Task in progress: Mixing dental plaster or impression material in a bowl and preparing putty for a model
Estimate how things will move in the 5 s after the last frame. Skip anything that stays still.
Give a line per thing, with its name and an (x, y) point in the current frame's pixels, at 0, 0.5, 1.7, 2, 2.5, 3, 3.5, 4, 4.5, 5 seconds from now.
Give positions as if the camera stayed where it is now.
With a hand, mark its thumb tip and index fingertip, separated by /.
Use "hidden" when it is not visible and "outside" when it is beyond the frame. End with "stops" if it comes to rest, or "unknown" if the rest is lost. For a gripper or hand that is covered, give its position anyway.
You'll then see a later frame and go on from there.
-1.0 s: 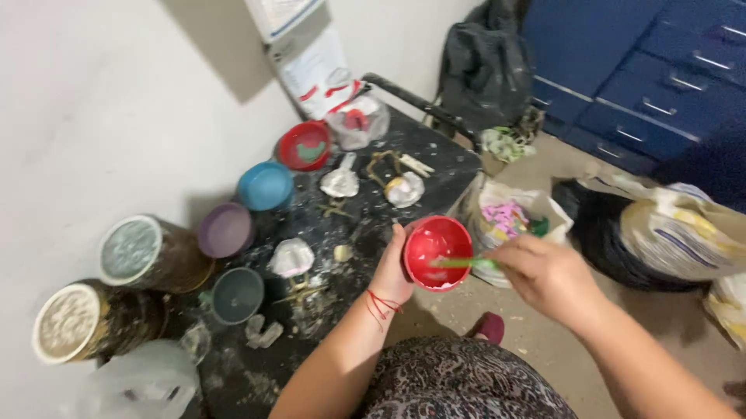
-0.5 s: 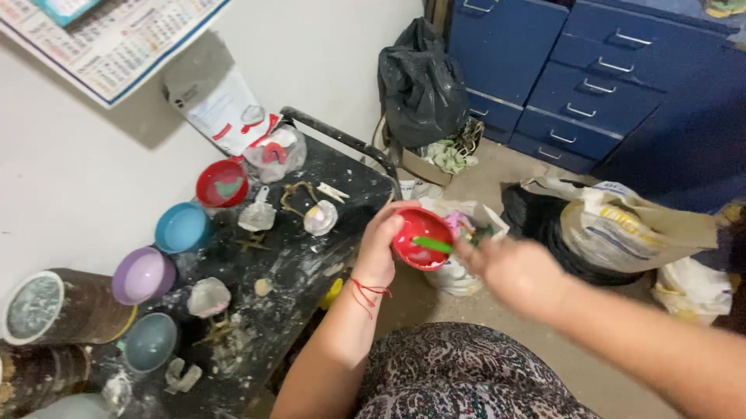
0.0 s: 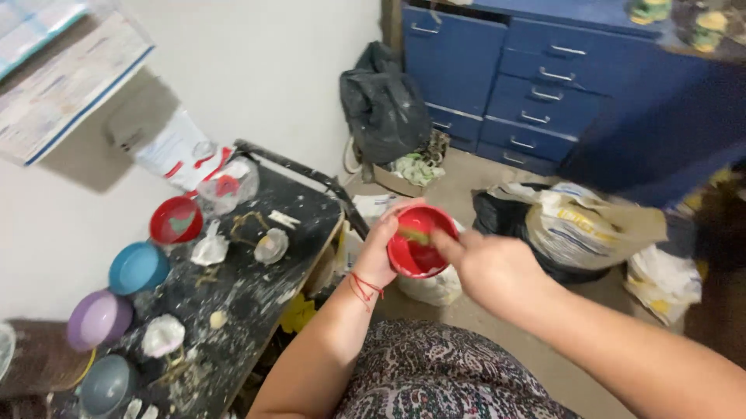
red rubber mixing bowl: (422, 241) (439, 200) (418, 149) (396, 135) (402, 136) (407, 150) (400, 155) (390, 147) (341, 163) (338, 200)
green plastic spatula: (429, 241) (447, 221) (458, 135) (415, 182) (460, 155) (439, 165) (468, 180) (410, 201) (434, 201) (441, 198)
left hand: (396, 215)/(414, 201) (430, 181)/(438, 165) (421, 146)/(423, 125) (391, 129)/(400, 112) (376, 112)/(400, 107) (392, 121)/(405, 124) (400, 139)/(403, 133) (389, 139)/(388, 120) (315, 153)/(330, 145) (309, 193)/(319, 182)
right hand: (461, 264)/(446, 253) (476, 240)/(464, 222) (478, 154)/(463, 134) (414, 201)/(415, 187) (465, 169)/(461, 151) (449, 180)/(439, 160) (488, 185)/(471, 169) (412, 216)/(411, 205) (445, 208)/(443, 202) (451, 205)/(449, 199)

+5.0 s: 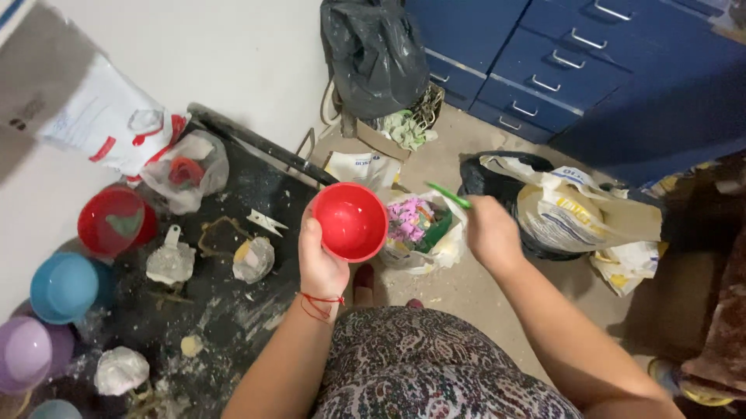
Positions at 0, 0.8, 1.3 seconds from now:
red rubber mixing bowl: (349, 221) (367, 252) (272, 363)
green plastic spatula: (458, 200) (445, 236) (303, 320)
left hand: (312, 215)/(321, 192) (328, 260)/(339, 217) (256, 397)/(254, 361)
right hand: (470, 211)/(467, 203) (441, 257)/(426, 258) (309, 336)/(299, 343)

